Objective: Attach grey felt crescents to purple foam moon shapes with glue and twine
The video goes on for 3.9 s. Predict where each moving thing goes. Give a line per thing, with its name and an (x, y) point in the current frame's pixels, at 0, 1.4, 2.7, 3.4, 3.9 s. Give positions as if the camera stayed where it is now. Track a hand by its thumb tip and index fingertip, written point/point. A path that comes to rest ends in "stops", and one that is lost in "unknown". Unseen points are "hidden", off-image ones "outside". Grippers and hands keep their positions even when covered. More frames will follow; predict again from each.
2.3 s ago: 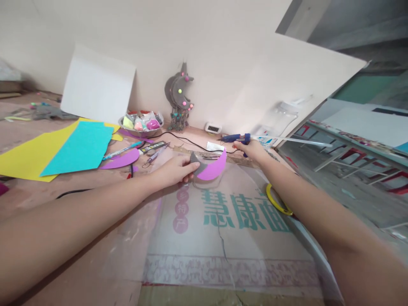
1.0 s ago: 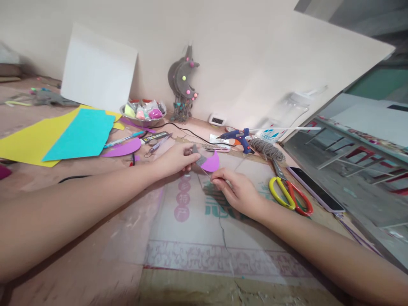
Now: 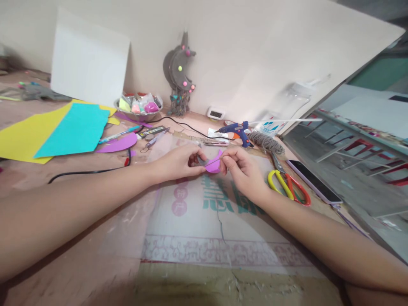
left hand: (205, 170)/(206, 162) (202, 165)/(205, 166) (198, 173)/(197, 169) (199, 175)/(197, 170) (199, 153)/(202, 152)
right hand: (225, 158)/(223, 163) (225, 156)/(225, 162) (224, 157)/(224, 163) (220, 161)/(217, 163) (219, 162)/(212, 160)

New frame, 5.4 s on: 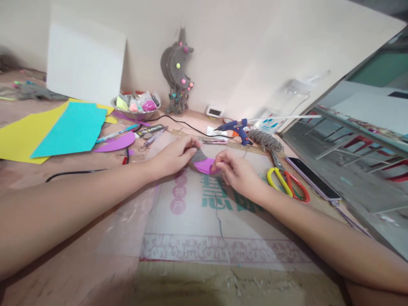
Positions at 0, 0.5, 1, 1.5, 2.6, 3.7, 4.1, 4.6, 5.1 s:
purple foam crescent with grey wrapped tip: (203, 164) (206, 165) (206, 167) (206, 170) (210, 169) (207, 170) (209, 169) (211, 163) (212, 170)
grey twine strand: hidden hidden hidden hidden (217, 162) (215, 162) (219, 156) (216, 153) (216, 158)
left hand: (196, 150)/(200, 149) (195, 151)/(201, 149) (196, 153)/(201, 153) (197, 154)/(202, 155) (196, 168)/(205, 165) (202, 155)/(201, 160) (202, 151)/(198, 158) (201, 147)/(196, 154) (202, 151)/(198, 158)
right hand: (217, 163)/(217, 165) (217, 161)/(218, 161) (216, 161)/(214, 163) (214, 165)/(214, 168) (217, 164)/(219, 168) (218, 159)/(218, 164) (225, 150)/(222, 151) (226, 149)/(220, 147) (221, 154)/(219, 151)

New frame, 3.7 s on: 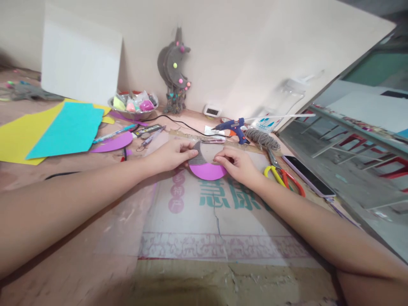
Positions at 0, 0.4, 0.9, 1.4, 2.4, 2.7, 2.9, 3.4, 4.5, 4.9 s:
purple foam crescent with grey wrapped tip: (205, 169) (207, 168) (209, 162) (209, 169) (210, 163) (211, 166) (211, 169) (216, 178) (223, 176) (223, 178)
grey twine strand: (213, 161) (216, 155) (213, 152) (214, 156) (223, 148) (211, 154) (212, 158) (209, 161) (217, 157) (217, 157)
left hand: (200, 154)/(199, 159) (199, 150)/(196, 157) (199, 146)/(194, 153) (199, 150)/(196, 157) (199, 146)/(193, 153) (200, 148)/(196, 154) (200, 150)/(197, 156) (203, 159)/(206, 150) (200, 165)/(209, 160) (198, 166)/(209, 161)
right hand: (216, 158)/(216, 163) (223, 149)/(220, 150) (223, 147)/(217, 146) (219, 153)/(217, 150) (237, 135)/(233, 141) (219, 156)/(212, 145) (216, 157)/(209, 151) (207, 162)/(208, 167) (215, 158)/(218, 163) (214, 159)/(221, 165)

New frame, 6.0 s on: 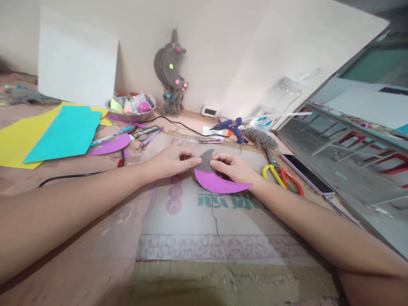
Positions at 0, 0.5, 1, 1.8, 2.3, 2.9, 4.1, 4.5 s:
purple foam crescent with grey wrapped tip: (214, 180) (209, 177) (208, 173) (207, 172) (208, 173) (204, 163) (206, 168) (207, 168)
grey twine strand: (211, 161) (211, 158) (220, 156) (212, 160) (227, 157) (212, 155) (214, 160) (215, 160)
left hand: (202, 160)/(191, 168) (200, 157)/(191, 166) (198, 155)/(191, 163) (198, 155)/(193, 164) (198, 155)/(191, 164) (197, 149)/(189, 160) (200, 159)/(194, 165) (200, 159)/(194, 166)
right hand: (209, 162)/(212, 168) (211, 162)/(211, 165) (235, 134)/(228, 156) (216, 160)/(218, 167) (274, 116)/(269, 132) (212, 164)/(215, 163) (213, 169)/(214, 172) (218, 169)/(215, 172)

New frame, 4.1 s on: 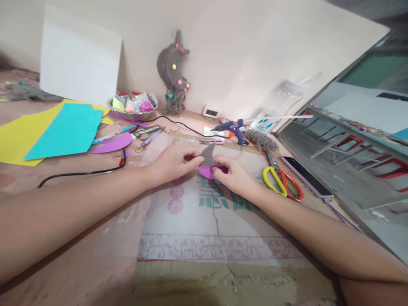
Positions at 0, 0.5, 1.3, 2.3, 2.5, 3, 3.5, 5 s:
grey twine strand: (215, 161) (216, 161) (215, 160) (212, 153) (212, 154) (211, 153) (212, 156) (212, 156)
left hand: (202, 160)/(196, 166) (202, 160)/(196, 167) (201, 159)/(195, 165) (197, 154)/(190, 161) stops
right hand: (214, 169)/(215, 173) (219, 170)/(216, 173) (215, 168)/(215, 172) (220, 157)/(213, 160) (222, 156)/(216, 158) (211, 165)/(213, 160) (207, 166)/(214, 169) (207, 168)/(215, 169)

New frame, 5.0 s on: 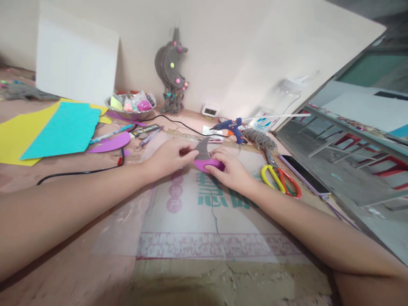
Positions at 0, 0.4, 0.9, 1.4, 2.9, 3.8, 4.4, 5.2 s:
left hand: (197, 153)/(190, 161) (197, 152)/(189, 161) (196, 152)/(188, 161) (198, 149)/(190, 159) (194, 141)/(196, 147) (198, 149)/(193, 159) (195, 150)/(203, 143) (193, 146)/(201, 140)
right hand: (205, 167)/(214, 168) (212, 163)/(214, 168) (206, 165)/(214, 165) (213, 157)/(217, 166) (214, 157)/(216, 167) (210, 160)/(213, 169) (213, 158)/(216, 167) (213, 158)/(216, 167)

